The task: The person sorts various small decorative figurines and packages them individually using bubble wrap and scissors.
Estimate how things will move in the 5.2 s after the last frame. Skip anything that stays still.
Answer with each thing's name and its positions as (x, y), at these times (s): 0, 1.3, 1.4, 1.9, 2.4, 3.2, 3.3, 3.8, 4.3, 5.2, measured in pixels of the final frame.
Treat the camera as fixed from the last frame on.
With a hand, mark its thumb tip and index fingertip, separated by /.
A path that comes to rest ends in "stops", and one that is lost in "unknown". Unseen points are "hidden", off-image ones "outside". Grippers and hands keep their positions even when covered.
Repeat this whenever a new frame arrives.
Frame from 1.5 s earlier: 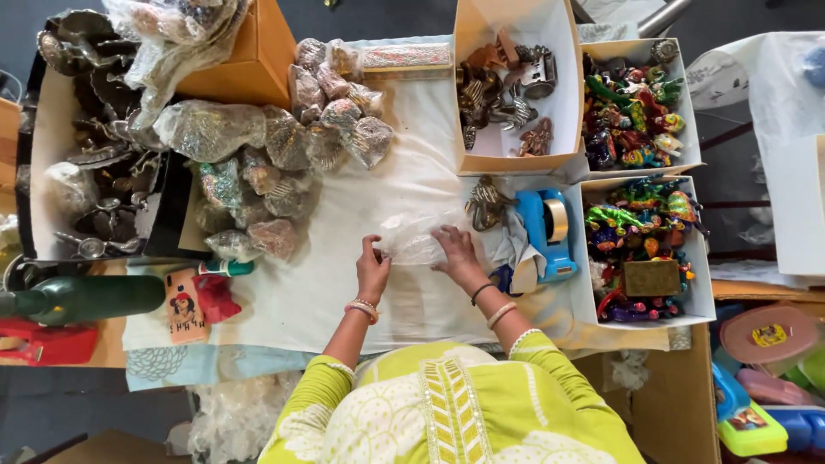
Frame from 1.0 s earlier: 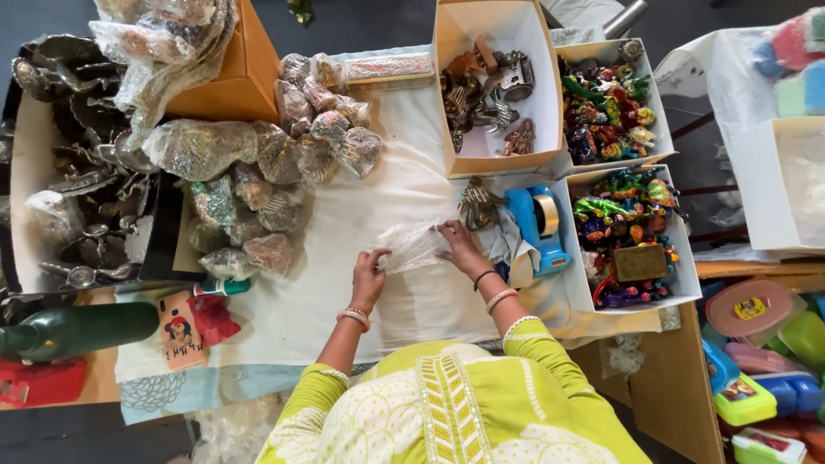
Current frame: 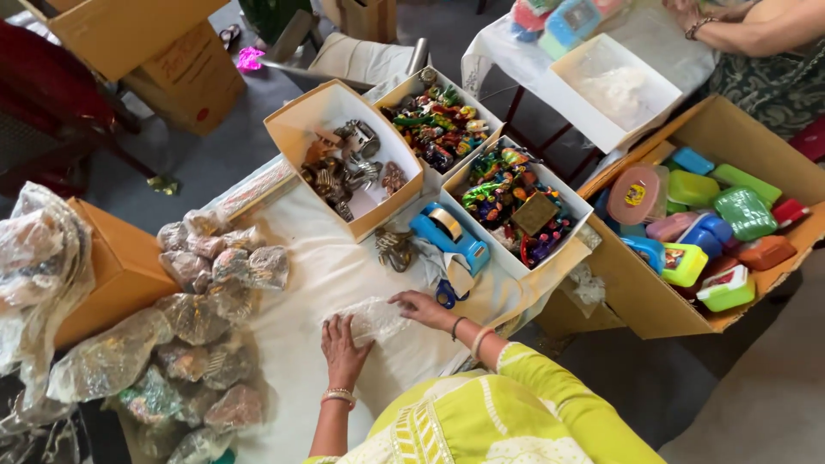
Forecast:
clear bubble wrap sheet: (373, 318) (369, 337) (372, 335) (374, 337) (368, 327) (361, 325) (359, 324) (368, 317) (367, 317) (379, 310)
small red and green figurine: (467, 113) (467, 113) (467, 113) (470, 116) (470, 115) (364, 314) stops
light grey wiping cloth: (431, 262) (431, 262) (431, 262) (431, 262) (431, 262) (431, 262) (431, 262) (429, 267) (367, 298) (430, 263)
left hand: (373, 342)/(350, 313) (382, 355)/(365, 335) (385, 354)/(368, 335) (389, 354)/(370, 335) (391, 353)/(370, 330) (385, 350)/(363, 332) (384, 348)/(363, 334) (358, 343)/(350, 334) (365, 333)/(352, 314) (374, 324)/(351, 314)
right hand: (402, 319)/(388, 305) (508, 122)/(503, 118) (494, 110)/(492, 105) (469, 128)/(470, 113) (475, 107)/(464, 112) (366, 322)/(361, 309) (368, 322)/(362, 307) (449, 271)/(434, 255) (374, 315)/(353, 305) (429, 277)/(429, 265)

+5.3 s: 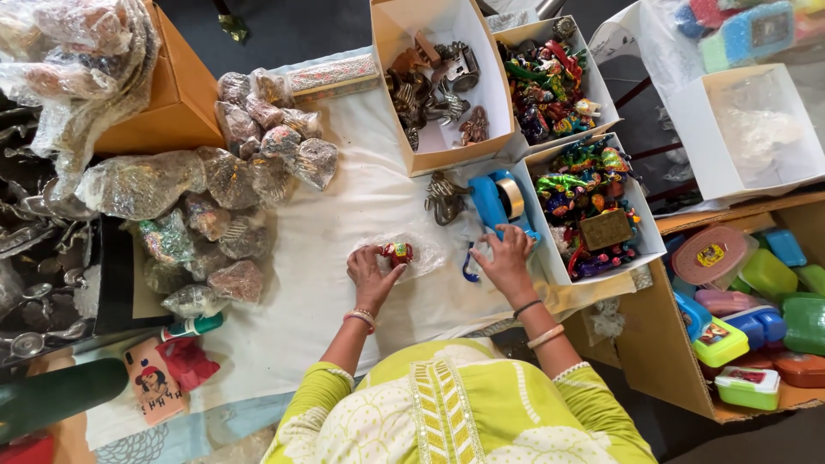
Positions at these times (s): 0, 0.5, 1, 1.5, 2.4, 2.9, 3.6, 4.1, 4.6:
clear bubble wrap sheet: (406, 255) (409, 259) (385, 252) (381, 257) (411, 258) (394, 250) (403, 255) stops
left hand: (404, 268)/(381, 249) (401, 271)/(388, 248) (398, 271)/(384, 246) (381, 284)/(388, 277) (405, 253)/(411, 241) (385, 247)/(378, 241) (398, 266)/(400, 254) (398, 267)/(405, 253) (402, 280)/(407, 261)
right hand: (472, 254)/(481, 242) (421, 234)/(426, 221) (405, 271)/(401, 266) (403, 270)/(402, 265) (406, 259)/(413, 243) (404, 260)/(401, 245) (407, 251)/(402, 240) (420, 270)/(418, 264) (411, 264)/(412, 249)

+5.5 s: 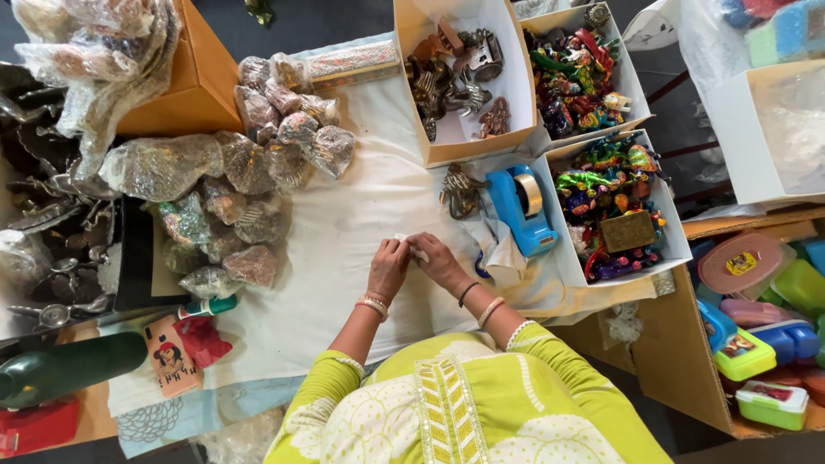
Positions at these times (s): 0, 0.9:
left hand: (408, 256)/(409, 247) (403, 248)/(404, 231)
right hand: (413, 257)/(408, 242) (422, 240)/(423, 231)

